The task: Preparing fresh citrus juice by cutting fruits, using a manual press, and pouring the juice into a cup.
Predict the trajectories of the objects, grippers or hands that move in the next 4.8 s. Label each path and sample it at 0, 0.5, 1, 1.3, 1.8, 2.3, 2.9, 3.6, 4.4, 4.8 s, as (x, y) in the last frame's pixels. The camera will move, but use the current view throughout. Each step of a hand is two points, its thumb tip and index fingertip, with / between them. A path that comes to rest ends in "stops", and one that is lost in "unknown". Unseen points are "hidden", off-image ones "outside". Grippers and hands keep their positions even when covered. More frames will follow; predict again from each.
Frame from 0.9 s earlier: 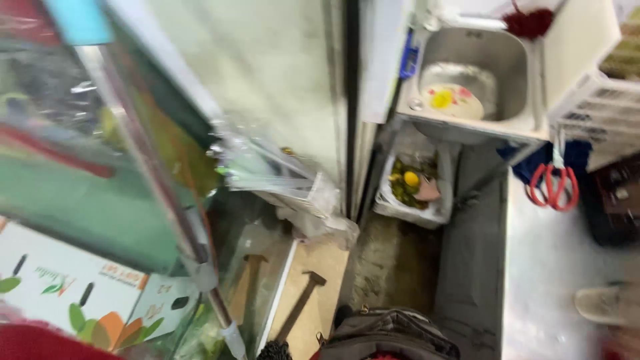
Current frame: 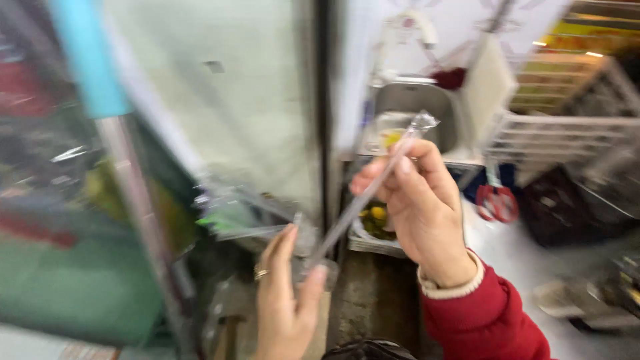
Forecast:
clear wrapped drinking straw: (366, 196) (485, 288) (579, 325) (634, 292) outside outside outside outside outside outside
left hand: (329, 273)/(303, 229) (441, 313)/(427, 339) (498, 346)/outside (558, 320)/(525, 330) (594, 284)/(581, 292) outside/(619, 307) outside outside outside outside
right hand: (402, 171)/(395, 160) (509, 275)/(483, 288) outside/(613, 330) outside outside outside outside unknown

